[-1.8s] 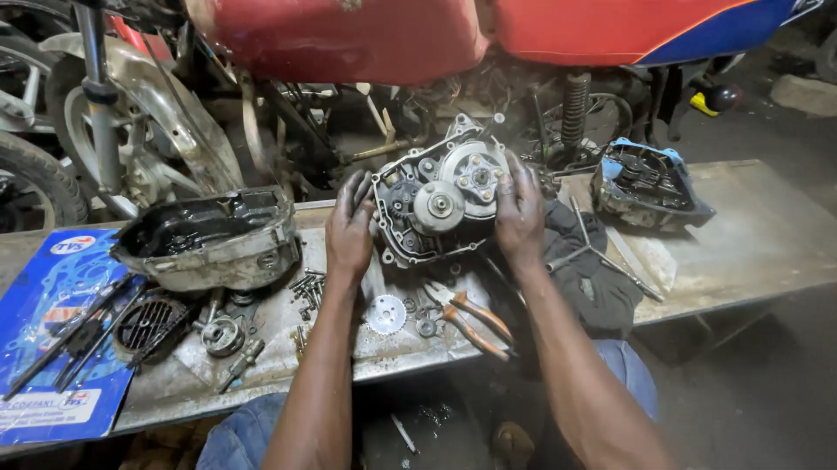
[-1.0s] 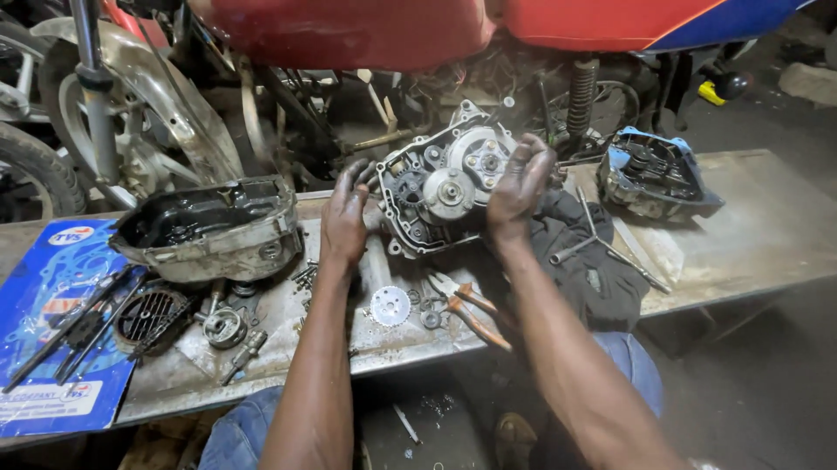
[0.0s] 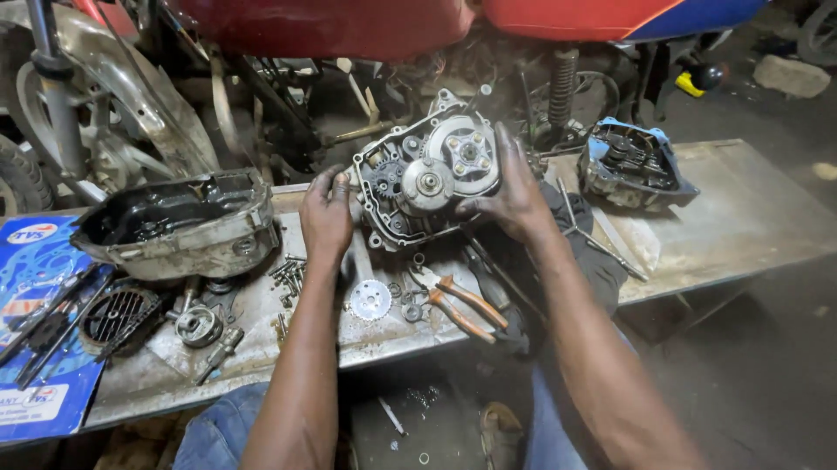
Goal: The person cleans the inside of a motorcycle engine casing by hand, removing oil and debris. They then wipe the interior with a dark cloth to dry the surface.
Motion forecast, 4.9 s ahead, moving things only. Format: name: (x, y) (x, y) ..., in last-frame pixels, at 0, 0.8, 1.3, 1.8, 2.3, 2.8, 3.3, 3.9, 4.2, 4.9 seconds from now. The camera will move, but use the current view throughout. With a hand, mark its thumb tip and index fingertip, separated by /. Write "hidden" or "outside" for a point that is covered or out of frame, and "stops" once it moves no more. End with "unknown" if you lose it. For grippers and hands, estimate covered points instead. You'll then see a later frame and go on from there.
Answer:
oily metal engine cover: (179, 226) (179, 226) (179, 226) (179, 226) (183, 219) (251, 198) (269, 203) (298, 222) (293, 220) (288, 225)
left hand: (342, 179)/(344, 169) (357, 187)/(348, 170) (350, 188)/(346, 170) (375, 196)/(362, 176) (147, 229)/(108, 239) (179, 196)/(154, 168) (207, 214)/(159, 152) (234, 227)/(223, 161) (235, 227)/(221, 157) (226, 229)/(195, 163)
right hand: (455, 213)/(499, 124) (457, 203)/(497, 129) (456, 203)/(500, 140) (473, 204)/(500, 132) (510, 162)/(533, 132) (551, 148)/(562, 135) (569, 139)/(569, 132) (312, 283)/(316, 291) (298, 278)/(307, 279) (364, 220)/(355, 207)

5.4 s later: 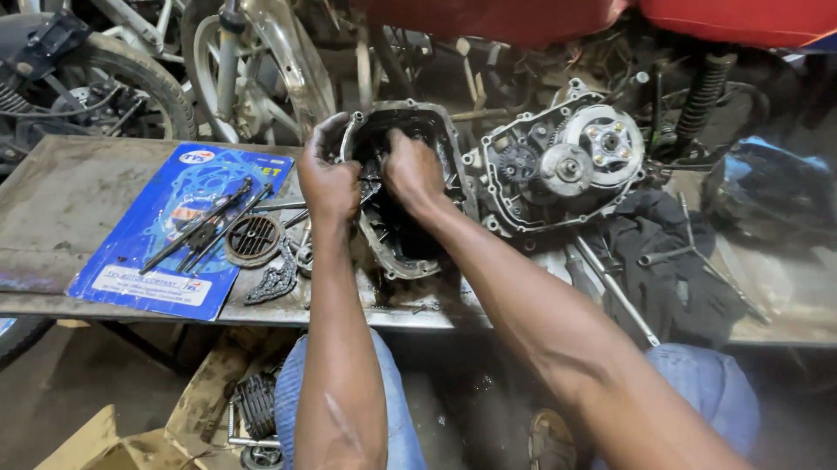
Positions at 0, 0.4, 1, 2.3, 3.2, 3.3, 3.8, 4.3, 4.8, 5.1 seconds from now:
oily metal engine cover: (408, 189) (395, 185) (400, 186) (253, 155) (276, 167) (280, 168) (287, 169) (300, 173) (329, 169) (347, 170)
left hand: (353, 174)/(342, 113) (347, 173)/(330, 115) (340, 183)/(323, 121) (196, 173)/(146, 126) (228, 172)/(189, 116) (231, 171)/(183, 116) (239, 166)/(191, 110) (253, 168)/(227, 112) (290, 155)/(241, 100) (304, 152)/(290, 107)
right hand: (385, 159)/(385, 151) (438, 168)/(441, 163) (459, 289)/(459, 292) (450, 215)/(443, 213) (443, 246)/(438, 248) (438, 241)/(433, 240) (440, 237)/(436, 231) (407, 256)/(412, 243) (419, 255)/(420, 264) (424, 252)/(430, 249)

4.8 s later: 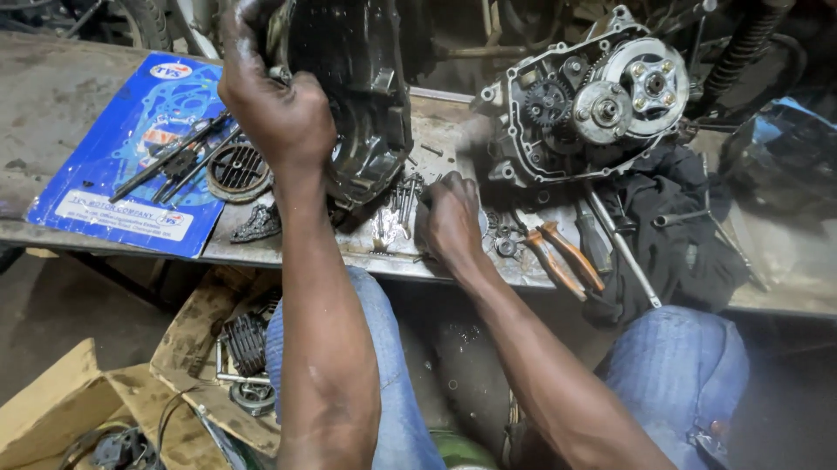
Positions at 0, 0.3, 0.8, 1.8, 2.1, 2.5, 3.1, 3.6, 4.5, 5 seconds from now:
oily metal engine cover: (341, 94) (363, 97) (377, 114) (385, 111) stops
left hand: (293, 74)/outside (312, 71)/(299, 6) (320, 86)/(325, 8) (331, 80)/(346, 23) (333, 82)/(350, 24) (335, 81)/(344, 23) (333, 84)/(348, 26) stops
right hand: (429, 204)/(430, 214) (435, 202)/(441, 199) (605, 165)/(629, 173) (711, 82)/(710, 75) (715, 95)/(720, 70) (706, 71)/(694, 80) (673, 96)/(687, 49) (665, 95)/(664, 102) (662, 87)/(666, 85) (664, 87)/(666, 82)

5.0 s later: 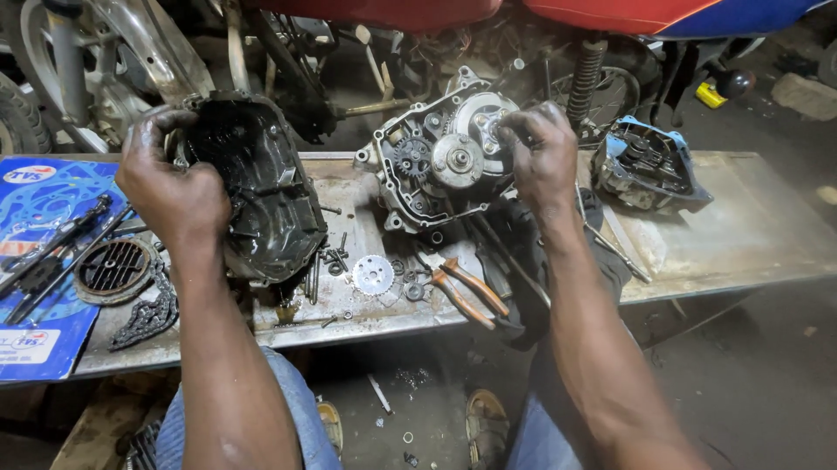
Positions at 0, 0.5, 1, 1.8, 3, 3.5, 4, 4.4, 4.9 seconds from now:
oily metal engine cover: (251, 187) (250, 186) (246, 180) (251, 193) (251, 199) (272, 201) (275, 202) (271, 202) (279, 200)
left hand: (184, 168)/(190, 116) (185, 169)/(178, 113) (196, 170)/(194, 118) (194, 180)/(169, 132) (181, 201)/(138, 137) (201, 197)/(172, 131) (209, 197)/(180, 129) (206, 198)/(177, 131) (227, 188)/(190, 125)
right hand: (504, 129)/(505, 125) (494, 130)/(499, 131) (500, 139)/(500, 127) (476, 144)/(493, 122) (501, 131)/(510, 121) (513, 130)/(509, 130) (496, 141)/(525, 106) (514, 127)/(519, 119) (270, 241)/(276, 251)

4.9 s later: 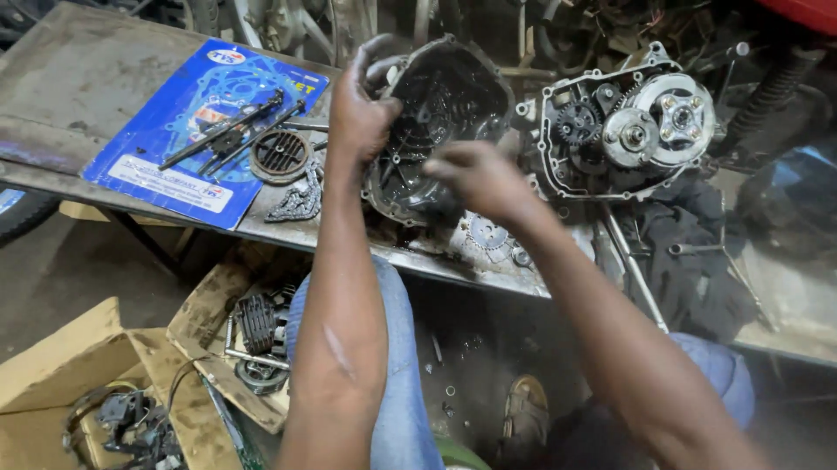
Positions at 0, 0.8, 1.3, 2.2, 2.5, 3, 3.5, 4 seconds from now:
right hand: (423, 166)/(422, 178) (413, 184)/(422, 195) (423, 183)/(429, 191) (416, 182)/(407, 185) (423, 187)/(431, 203) (424, 188)/(427, 205) (410, 194)/(398, 195) (415, 177)/(407, 171)

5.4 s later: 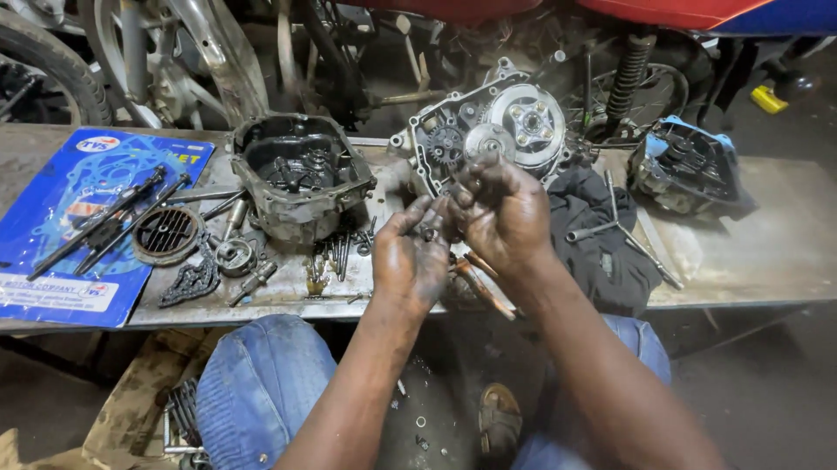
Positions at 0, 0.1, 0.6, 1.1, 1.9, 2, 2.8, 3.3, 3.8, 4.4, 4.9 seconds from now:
small metal part: (430, 234) (430, 225) (481, 162) (430, 179) (427, 193) (434, 187) (449, 179) (411, 208) hidden hidden hidden
left hand: (424, 215)/(426, 198) (429, 217)/(425, 188) (429, 140)/(446, 141) (412, 167)/(422, 164) (410, 178)/(419, 169) (396, 171)/(407, 159) (409, 173)/(423, 187) (399, 191)/(406, 193) (391, 177)/(407, 175) (407, 174)/(420, 175) (405, 188)/(419, 182)
right hand: (479, 179)/(474, 171) (476, 183)/(471, 171) (488, 161)/(486, 145) (452, 176)/(445, 166) (437, 198)/(442, 191) (445, 197)/(449, 191) (461, 176)/(446, 165) (448, 198)/(433, 169) (412, 212)/(406, 208) (417, 209)/(417, 204) (419, 210)/(415, 195)

